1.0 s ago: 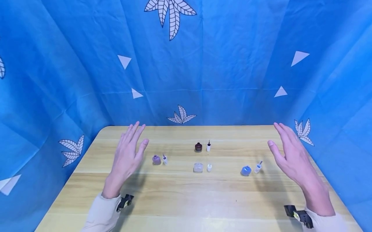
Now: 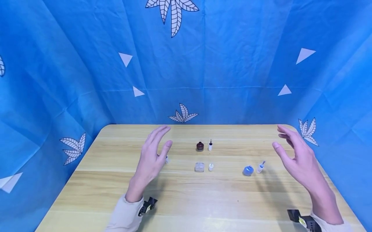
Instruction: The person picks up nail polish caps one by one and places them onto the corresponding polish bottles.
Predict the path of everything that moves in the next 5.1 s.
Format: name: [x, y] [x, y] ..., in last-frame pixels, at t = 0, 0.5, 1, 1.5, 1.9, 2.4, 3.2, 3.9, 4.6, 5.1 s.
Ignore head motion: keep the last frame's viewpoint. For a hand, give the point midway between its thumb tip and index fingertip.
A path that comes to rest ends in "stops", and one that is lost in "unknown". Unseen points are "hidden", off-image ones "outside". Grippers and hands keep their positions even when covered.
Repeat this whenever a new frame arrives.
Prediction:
left hand: [168, 134] [190, 139] [212, 145] [225, 153] [232, 155] [238, 159] [243, 164] [246, 168] stops
right hand: [275, 136] [272, 143] [267, 151] [266, 155] [267, 158] [265, 162] [264, 167] [260, 169] stops

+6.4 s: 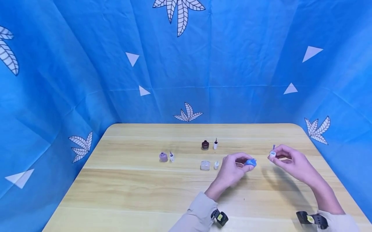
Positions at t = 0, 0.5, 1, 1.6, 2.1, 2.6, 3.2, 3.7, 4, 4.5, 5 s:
blue nail polish bottle: [251, 163] [246, 161] [236, 152] [228, 146] [217, 141] [209, 138] [213, 135] [213, 137] [214, 138] [218, 141] [218, 142]
white polish cap with blue brush: [273, 154] [272, 151] [268, 146] [262, 140] [260, 139] [259, 139] [255, 139] [254, 138] [253, 139] [250, 140] [248, 142]
left hand: [253, 164] [248, 164] [238, 152] [229, 145] [216, 140] [209, 136] [212, 134] [212, 137] [212, 138] [216, 141] [216, 142]
right hand: [269, 158] [269, 154] [265, 149] [259, 142] [258, 140] [257, 140] [255, 141] [253, 141] [251, 141] [249, 142] [246, 144]

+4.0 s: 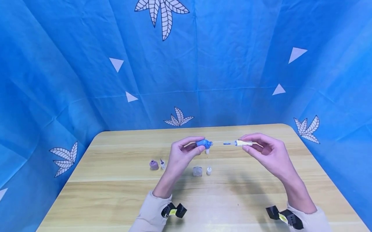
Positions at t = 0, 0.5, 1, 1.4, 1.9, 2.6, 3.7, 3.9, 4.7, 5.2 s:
blue nail polish bottle: [204, 144] [207, 147] [207, 147] [208, 148] [210, 150] stops
white polish cap with blue brush: [244, 143] [240, 144] [238, 146] [237, 147] [234, 148] [230, 151] stops
left hand: [202, 143] [205, 146] [206, 147] [207, 148] [208, 150] [210, 151] stops
right hand: [242, 145] [239, 146] [237, 148] [235, 149] [233, 151] [228, 153] stops

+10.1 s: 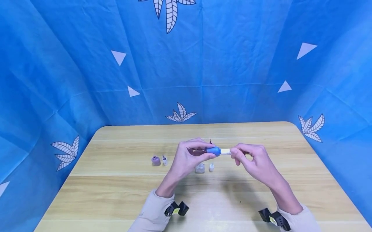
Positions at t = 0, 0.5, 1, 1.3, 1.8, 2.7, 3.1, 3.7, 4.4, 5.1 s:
blue nail polish bottle: [213, 151] [213, 150] [213, 150] [213, 149] [214, 149] [214, 149] [215, 151] [216, 152] [215, 148] [226, 157]
left hand: [213, 152] [212, 150] [212, 149] [211, 149] [212, 149] [212, 148] [212, 149] [214, 151] [215, 149] [224, 157]
right hand: [230, 155] [229, 151] [231, 153] [230, 152] [229, 151] [227, 150] [227, 152] [228, 153] [230, 149] [232, 147]

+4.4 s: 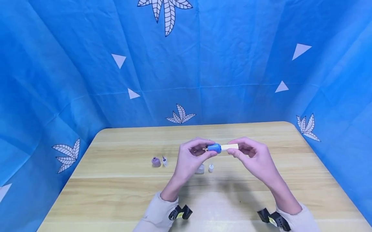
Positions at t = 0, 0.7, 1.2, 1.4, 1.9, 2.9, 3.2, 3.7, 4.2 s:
blue nail polish bottle: [214, 148] [224, 156] [227, 170] [227, 175] [226, 183] [226, 188] stops
white polish cap with blue brush: [230, 147] [231, 148] [229, 162] [228, 168] [228, 176] [228, 182] stops
left hand: [213, 149] [223, 156] [225, 170] [225, 176] [225, 184] [224, 190] [223, 190] [215, 182] [201, 167]
right hand: [228, 148] [230, 147] [227, 161] [227, 168] [227, 176] [227, 183] [227, 183] [230, 170] [231, 158]

